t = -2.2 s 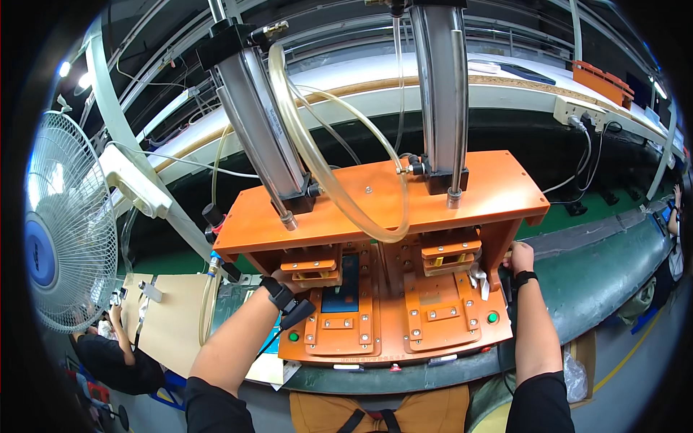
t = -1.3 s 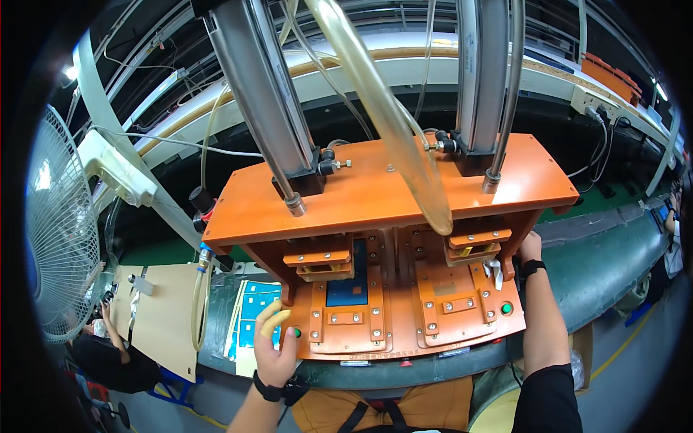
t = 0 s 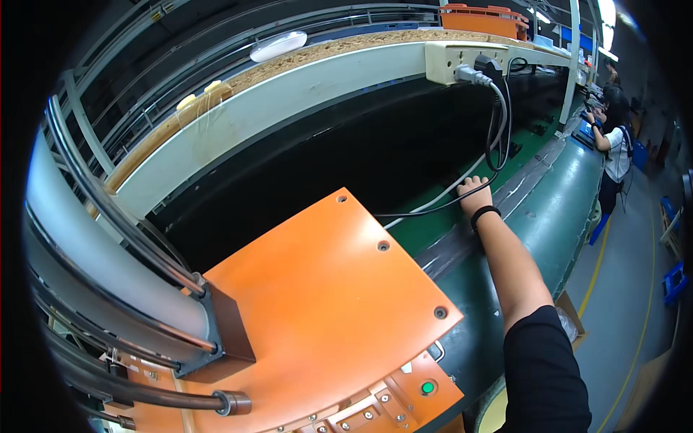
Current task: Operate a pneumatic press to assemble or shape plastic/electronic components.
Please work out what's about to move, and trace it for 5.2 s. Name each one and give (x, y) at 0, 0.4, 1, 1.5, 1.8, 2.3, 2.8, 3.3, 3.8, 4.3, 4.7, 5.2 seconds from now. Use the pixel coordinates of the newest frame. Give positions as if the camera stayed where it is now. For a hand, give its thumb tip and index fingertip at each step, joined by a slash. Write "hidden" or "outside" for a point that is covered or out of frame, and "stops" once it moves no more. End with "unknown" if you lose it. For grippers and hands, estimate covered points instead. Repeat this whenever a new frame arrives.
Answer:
blue adhesive film: (246, 416) (246, 416) (246, 416) hidden hidden hidden hidden hidden hidden hidden hidden (472, 255)
black plastic housing: (463, 183) (491, 242) outside outside outside outside outside outside outside outside outside (487, 262)
blue adhesive film: outside outside outside outside outside outside outside outside outside outside outside (260, 406)
left hand: outside outside outside outside outside outside outside outside outside outside outside (225, 386)/(225, 371)
right hand: (464, 193)/(463, 192) (509, 236)/(505, 220) outside outside outside outside outside outside outside outside outside (534, 279)/(525, 274)

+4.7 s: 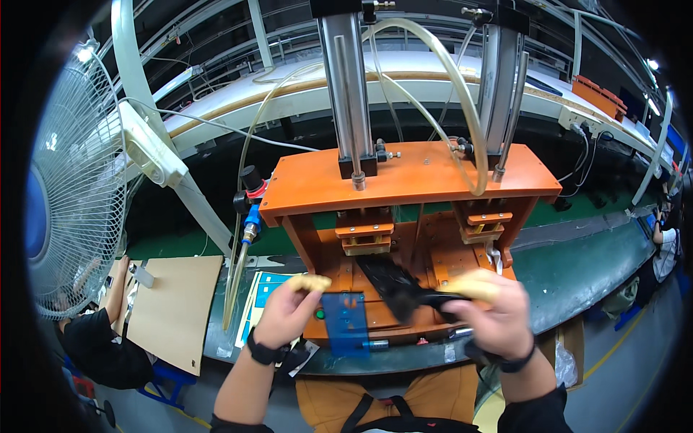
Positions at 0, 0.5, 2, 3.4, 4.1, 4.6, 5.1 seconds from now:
black plastic housing: (403, 290) (548, 258) hidden hidden hidden hidden hidden
blue adhesive film: (346, 324) (358, 283) (370, 268) (370, 268) hidden hidden hidden
black plastic housing: hidden hidden hidden (444, 330) (368, 271) (370, 279) (370, 279)
yellow backing sheet: (260, 314) (260, 314) (260, 314) (260, 314) (260, 314) (260, 314) (273, 322)
left hand: (318, 296)/(322, 289) (338, 254)/(340, 246) (303, 320)/(296, 301) (314, 323)/(302, 301) (322, 322)/(309, 301) (315, 356)/(292, 329) (287, 357)/(285, 351)
right hand: (450, 311)/(453, 296) (574, 285)/(569, 280) (516, 220)/(518, 220) (486, 405)/(472, 398) (366, 328)/(372, 282) (351, 350)/(350, 303) (311, 377)/(306, 337)

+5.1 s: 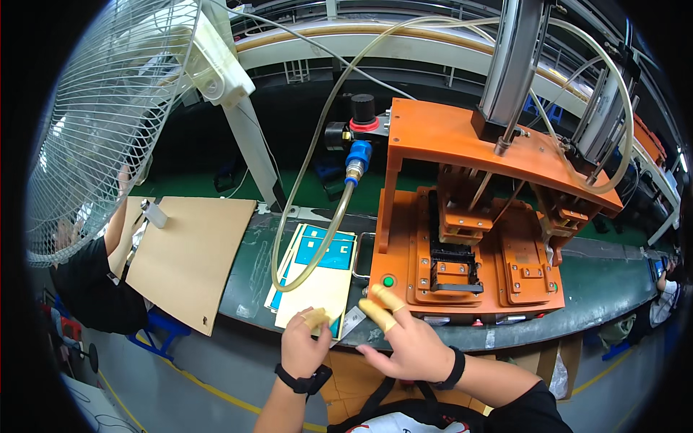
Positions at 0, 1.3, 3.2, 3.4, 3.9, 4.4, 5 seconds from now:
blue adhesive film: (324, 253) (387, 357) (405, 240) (412, 238) (413, 240) (431, 237) (446, 242)
yellow backing sheet: (316, 284) (485, 373) hidden hidden hidden hidden hidden
left hand: (325, 325)/(324, 317) (343, 349)/(349, 335) (374, 193)/(388, 178) (371, 172)/(399, 172) (372, 174)/(404, 176) (431, 225)/(422, 203) (408, 281)/(411, 253)
right hand: (364, 352)/(366, 306) (505, 371)/(501, 368) (556, 233)/(546, 235) (545, 230)/(539, 234) stops

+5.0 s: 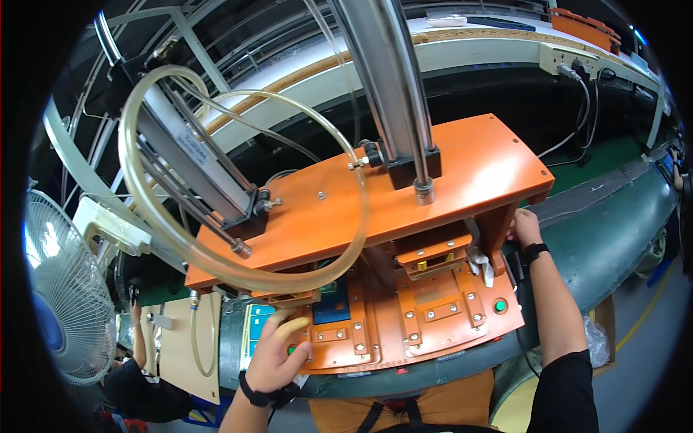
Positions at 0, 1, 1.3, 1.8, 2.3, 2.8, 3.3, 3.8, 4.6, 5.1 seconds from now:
black plastic housing: hidden (577, 200) (579, 345) (315, 319) (320, 312) (325, 320) stops
blue adhesive film: (273, 380) (273, 380) (273, 380) (273, 380) (273, 380) (273, 380) (279, 379) (277, 380) (213, 353) (295, 406)
left hand: (308, 347)/(303, 322) (286, 352)/(278, 340) (293, 352)/(290, 341) (298, 350)/(293, 338) (298, 352)/(292, 338) (298, 392)/(282, 376) (294, 399)/(290, 386) (300, 399)/(291, 389) (193, 364)/(198, 360) (261, 385)/(261, 368)
right hand: (508, 208)/(507, 212) (594, 198)/(593, 190) (616, 389)/(626, 365) (344, 380)/(310, 366) (335, 367)/(321, 326) (294, 404)/(290, 368) (306, 391)/(305, 390) (306, 392)/(303, 393) (299, 384)/(298, 385) (335, 356)/(328, 345)

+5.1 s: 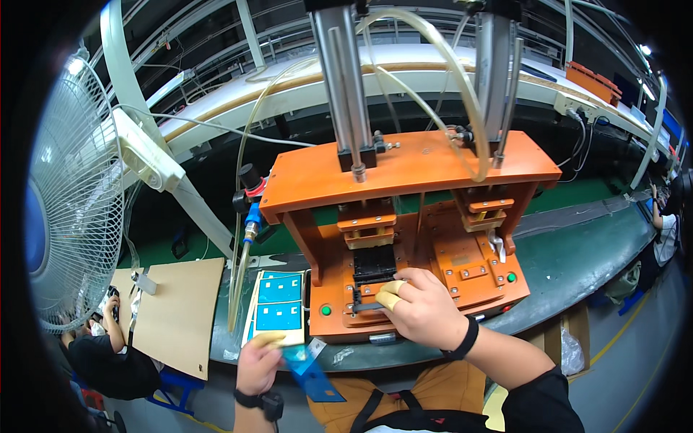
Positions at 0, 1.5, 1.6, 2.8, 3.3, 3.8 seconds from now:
blue adhesive film: (312, 376) (366, 264) (365, 266) (380, 271) hidden hidden
black plastic housing: hidden hidden hidden (579, 285) (399, 268) (395, 265)
left hand: (277, 351)/(279, 332) (343, 237)/(350, 225) (341, 248)/(345, 234) (319, 320)/(306, 298) (327, 317)/(314, 297) (327, 317)/(316, 297)
right hand: (384, 307)/(382, 294) (506, 222)/(503, 224) (505, 222)/(502, 224) (590, 322)/(590, 314) (391, 325)/(376, 317) (370, 326)/(369, 279)

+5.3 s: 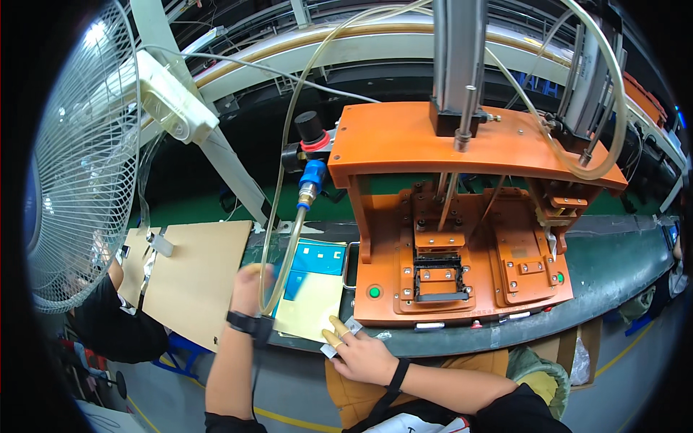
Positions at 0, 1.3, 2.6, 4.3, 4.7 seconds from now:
black plastic housing: (440, 266) (590, 262) hidden hidden hidden
blue adhesive film: (288, 281) (410, 266) (416, 238) (415, 244) (415, 244)
left hand: (265, 270)/(268, 274) (397, 231)/(393, 211) (416, 248)/(405, 222) (353, 301)/(343, 273) (351, 301)/(343, 273)
right hand: (336, 359)/(328, 332) (617, 299)/(614, 290) (556, 218)/(551, 221) (560, 285)/(558, 267) (560, 284)/(559, 266)

